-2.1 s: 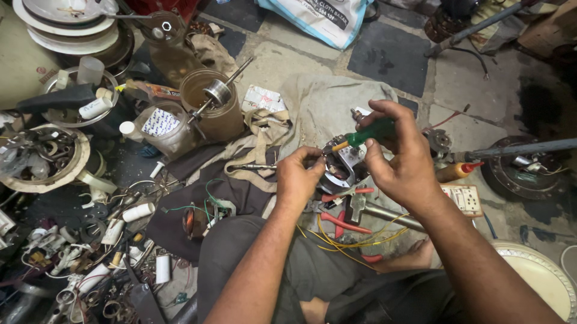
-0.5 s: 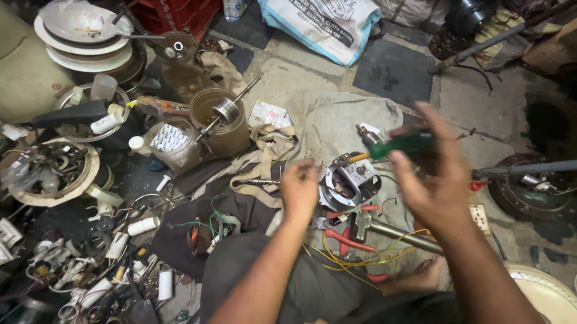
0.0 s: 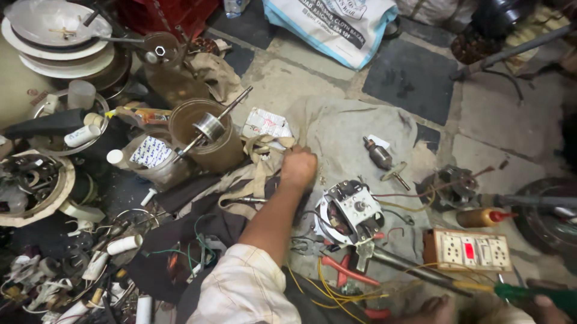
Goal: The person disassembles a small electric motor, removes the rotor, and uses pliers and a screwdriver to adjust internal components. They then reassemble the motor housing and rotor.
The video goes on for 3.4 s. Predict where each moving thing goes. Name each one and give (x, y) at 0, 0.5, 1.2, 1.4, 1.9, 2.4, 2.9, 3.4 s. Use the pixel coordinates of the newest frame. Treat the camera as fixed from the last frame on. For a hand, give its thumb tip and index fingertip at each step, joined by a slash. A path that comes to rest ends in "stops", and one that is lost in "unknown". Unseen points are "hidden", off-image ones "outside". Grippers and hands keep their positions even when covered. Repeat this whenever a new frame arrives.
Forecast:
green-handled screwdriver: (518, 293) (472, 266) (368, 206) (346, 202) (340, 199) (338, 199) (330, 199) (328, 185)
small metal electric motor: (349, 213) (349, 213) (340, 206) (341, 208) (340, 211) (341, 209) (338, 206) (343, 204)
left hand: (308, 164)/(308, 162) (306, 166)/(305, 163) (307, 204)/(306, 199) (310, 204)/(307, 198) (308, 205)/(307, 198) (309, 204)/(308, 198) (305, 206)/(302, 199) (305, 206)/(304, 201)
right hand: (506, 302)/(541, 290) (451, 271)/(480, 253) (374, 215)/(405, 169) (356, 207)/(371, 162) (350, 204)/(360, 152) (347, 203)/(357, 155) (337, 203)/(346, 153) (334, 184)/(328, 150)

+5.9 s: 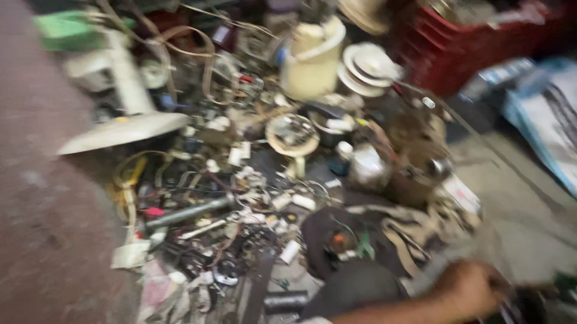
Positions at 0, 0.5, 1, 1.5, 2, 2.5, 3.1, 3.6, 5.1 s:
left hand: (502, 295)/(498, 291) (512, 300)/(509, 294) (512, 298)/(507, 291) (513, 298)/(507, 291) (516, 300)/(510, 293) (517, 302)/(514, 296) (518, 302)/(515, 296) (518, 300)/(514, 294) (505, 297)/(500, 292)

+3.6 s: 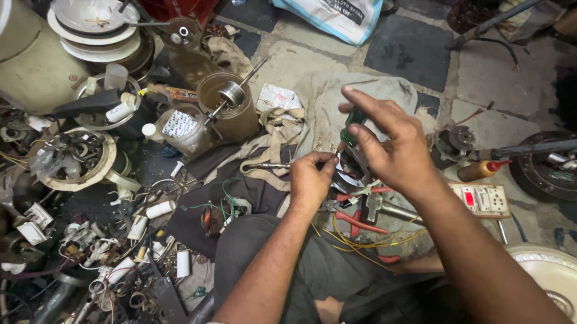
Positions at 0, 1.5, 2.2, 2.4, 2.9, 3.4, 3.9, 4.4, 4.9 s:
green-handled screwdriver: (351, 131) (461, 151) (455, 148) (455, 141) (446, 145) (448, 144) (454, 149) (443, 150) (443, 143)
right hand: (350, 131)/(350, 91) (457, 150)/(482, 110) (449, 147)/(468, 102) (445, 140)/(459, 90) (423, 151)/(437, 111) (428, 152)/(440, 111) (448, 149)/(465, 106) (425, 150)/(437, 116) (423, 149)/(442, 115)

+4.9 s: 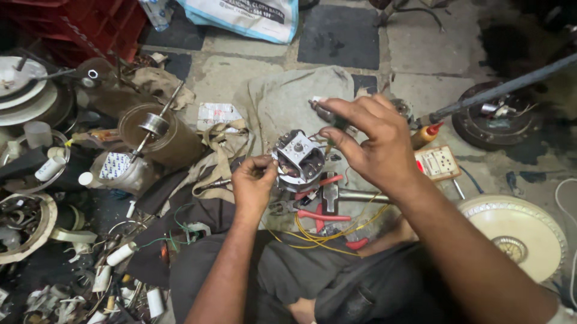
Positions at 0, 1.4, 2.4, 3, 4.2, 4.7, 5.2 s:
green-handled screwdriver: (335, 124) (340, 129) (338, 134) (360, 136) hidden hidden hidden
small metal electric motor: (299, 161) (298, 165) (300, 162) (302, 159) (307, 150) stops
left hand: (276, 164)/(272, 164) (275, 164)/(272, 164) (276, 163)/(274, 163) (277, 162)/(273, 163) (66, 281)/(40, 276) outside outside
right hand: (324, 133)/(323, 99) (356, 137)/(329, 113) (324, 143)/(315, 114) (339, 135)/(359, 120) (257, 210)/(248, 206) (244, 212)/(240, 208) (243, 206)/(241, 201)

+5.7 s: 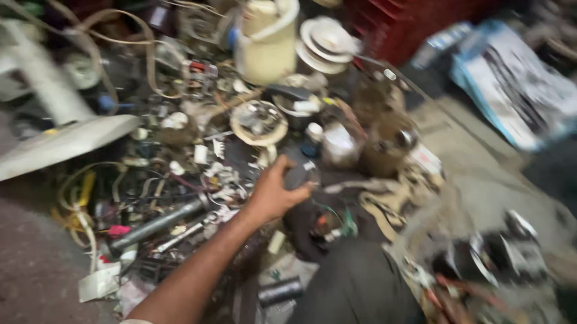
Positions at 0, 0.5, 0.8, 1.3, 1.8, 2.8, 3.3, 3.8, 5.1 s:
small metal electric motor: (494, 259) (494, 259) (494, 259) (494, 259) (494, 259) (494, 259) (494, 259) (494, 259) (484, 245)
small round dark container: (299, 175) (476, 323) outside outside outside outside (373, 243) hidden hidden
round black container lid: (300, 169) (485, 321) outside outside outside outside (377, 239) hidden hidden
left hand: (312, 185)/(297, 169) outside/(476, 309) outside outside outside outside (367, 250)/(367, 236) (251, 164)/(246, 156) (520, 270)/(499, 238)
right hand: (412, 265)/(407, 255) outside/(501, 315) outside outside outside outside/(471, 311) (453, 302)/(440, 273) outside outside

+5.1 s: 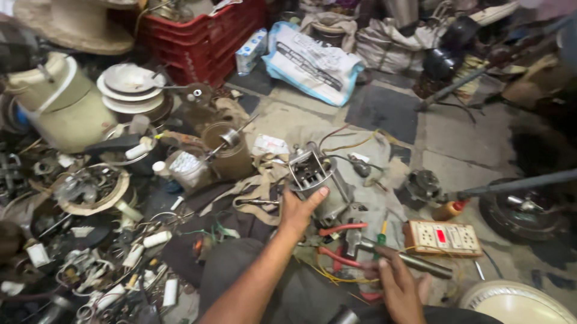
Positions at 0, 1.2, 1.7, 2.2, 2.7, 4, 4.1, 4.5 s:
small metal electric motor: (318, 184) (296, 189) (308, 190) (306, 186) (306, 184) (325, 212) (323, 211) (316, 205)
short steel pipe: (343, 317) (343, 317) outside (358, 203) (348, 239) outside stops
left hand: (324, 192)/(310, 175) (266, 182)/(290, 173) (283, 187)/(303, 182) (276, 184)/(307, 177) (275, 188)/(304, 179) (316, 214)/(305, 188) (314, 212)/(305, 188) (305, 207)/(300, 185)
right hand: (383, 263)/(374, 252) (364, 261)/(368, 249) outside/(356, 323) (351, 221)/(365, 207) (349, 249)/(359, 235) (357, 240)/(366, 219) (360, 232)/(363, 214) (351, 228)/(363, 208)

